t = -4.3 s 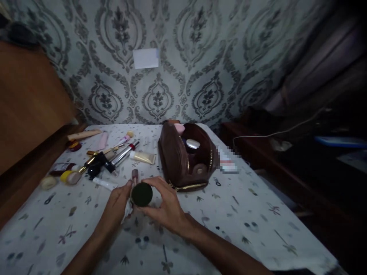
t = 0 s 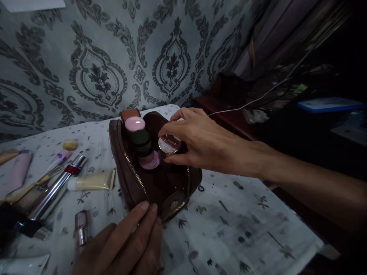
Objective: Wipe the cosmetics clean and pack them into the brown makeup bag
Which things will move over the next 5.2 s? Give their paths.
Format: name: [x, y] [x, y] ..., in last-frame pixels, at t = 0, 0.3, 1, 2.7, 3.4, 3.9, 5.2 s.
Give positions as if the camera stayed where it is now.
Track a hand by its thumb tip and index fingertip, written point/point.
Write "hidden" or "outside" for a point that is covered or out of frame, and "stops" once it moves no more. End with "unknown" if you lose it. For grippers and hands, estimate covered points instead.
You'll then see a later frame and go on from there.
purple bottle with silver cap: [169, 149] [160, 153] hidden [159, 135] hidden hidden [147, 176]
right hand: [164, 157]/[169, 149] [164, 159]/[164, 148] [162, 176]/[159, 175] [155, 140]/[163, 140] [167, 172]/[164, 175] [169, 166]/[168, 172] [153, 190]/[150, 178]

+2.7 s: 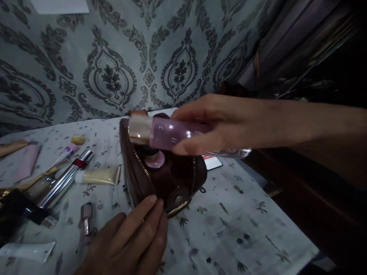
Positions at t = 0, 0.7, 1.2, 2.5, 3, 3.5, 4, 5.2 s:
purple bottle with silver cap: [171, 134] hidden hidden [155, 172] [149, 157] [154, 156] [165, 162] [171, 169]
white wipe: hidden hidden hidden hidden [142, 139] [144, 148] [158, 155] [168, 158]
left hand: [153, 237]/[164, 217] [153, 240]/[165, 218] [155, 236]/[164, 219] [126, 170]/[145, 156] [159, 140]/[154, 141] [159, 152]/[150, 145] [165, 156]/[165, 149] [168, 160]/[169, 155]
right hand: [168, 138]/[174, 139] [173, 171]/[170, 173] [177, 164]/[176, 170] [161, 185]/[159, 174] [155, 171]/[151, 159] [162, 162]/[159, 157] [188, 137]/[175, 135] [205, 151]/[199, 150]

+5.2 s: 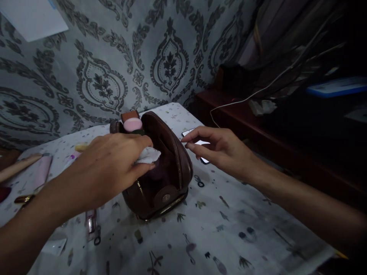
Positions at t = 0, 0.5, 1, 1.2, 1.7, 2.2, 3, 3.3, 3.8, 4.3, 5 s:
purple bottle with silver cap: [155, 167] [163, 163] [146, 160] stops
white wipe: [149, 156] [163, 147] [118, 134] [47, 174] [43, 272] outside outside outside outside outside outside
red jar with gold lid: [3, 193] [3, 193] [3, 193] [3, 193] [3, 193] [3, 193] [4, 195] [1, 200] [76, 242] [81, 266] [76, 256]
left hand: [148, 158]/[150, 153] [165, 154]/[164, 144] [141, 138]/[139, 128] [75, 175]/[77, 184] [49, 269]/outside outside/[11, 264] outside outside outside/[44, 259] [36, 268]/[64, 250] [21, 261]/[65, 242]
right hand: [185, 145]/[181, 144] [186, 146]/[183, 145] [191, 149]/[188, 146] [193, 161]/[187, 156] [143, 240]/[126, 234] outside outside/[54, 259] outside/[53, 265] outside/[54, 238] outside/[61, 261] outside/[50, 258]

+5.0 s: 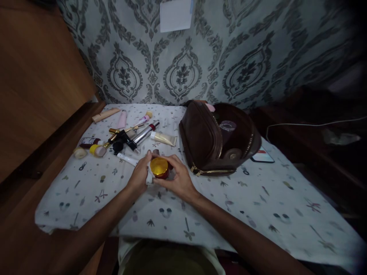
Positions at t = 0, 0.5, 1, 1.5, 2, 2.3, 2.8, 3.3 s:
red jar with gold lid: [159, 168] [158, 167] [164, 164] [157, 168] [159, 179] [157, 177] [200, 161] [312, 98]
left hand: [152, 149]/[158, 157] [147, 150]/[157, 157] [145, 150]/[155, 152] [149, 152]/[159, 155] [158, 153]/[160, 162] [154, 153]/[157, 160] [179, 146]/[178, 144] [245, 130]/[234, 122]
right hand: [152, 179]/[156, 158] [155, 179]/[159, 162] [159, 173]/[165, 157] [156, 178]/[159, 166] [152, 193]/[150, 175] [159, 186]/[155, 165] [196, 180]/[197, 149] [305, 102]/[306, 93]

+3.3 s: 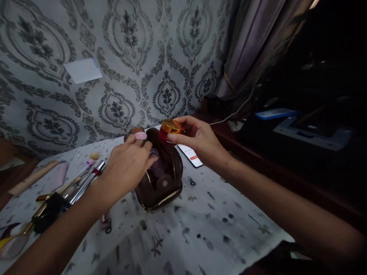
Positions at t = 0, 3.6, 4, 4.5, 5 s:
red jar with gold lid: [170, 131] [163, 169] stops
left hand: [157, 157]/[149, 153] [148, 163]/[149, 159] [151, 166]/[152, 159] [150, 171]/[155, 162] [150, 160]/[150, 158]
right hand: [166, 136]/[171, 124] [167, 153]/[168, 157] [174, 146]/[174, 149] [182, 154]/[178, 154] [183, 156]/[177, 155]

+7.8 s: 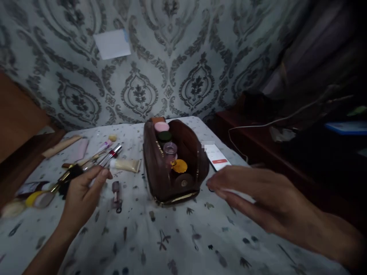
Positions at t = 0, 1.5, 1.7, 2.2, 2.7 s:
white wipe: hidden [36, 234] [64, 251] [85, 244] [104, 234]
small jar with yellow lid: [39, 200] [32, 226] [47, 251] [78, 249] [105, 244]
left hand: [109, 167]/[111, 178] [54, 222]/[49, 209] [82, 243]/[78, 223] [89, 227]/[107, 208] [110, 207]/[120, 203]
right hand: [221, 191]/[210, 195] [90, 237]/[94, 232] [92, 237]/[92, 225] [104, 237]/[109, 215] [103, 245]/[108, 221]

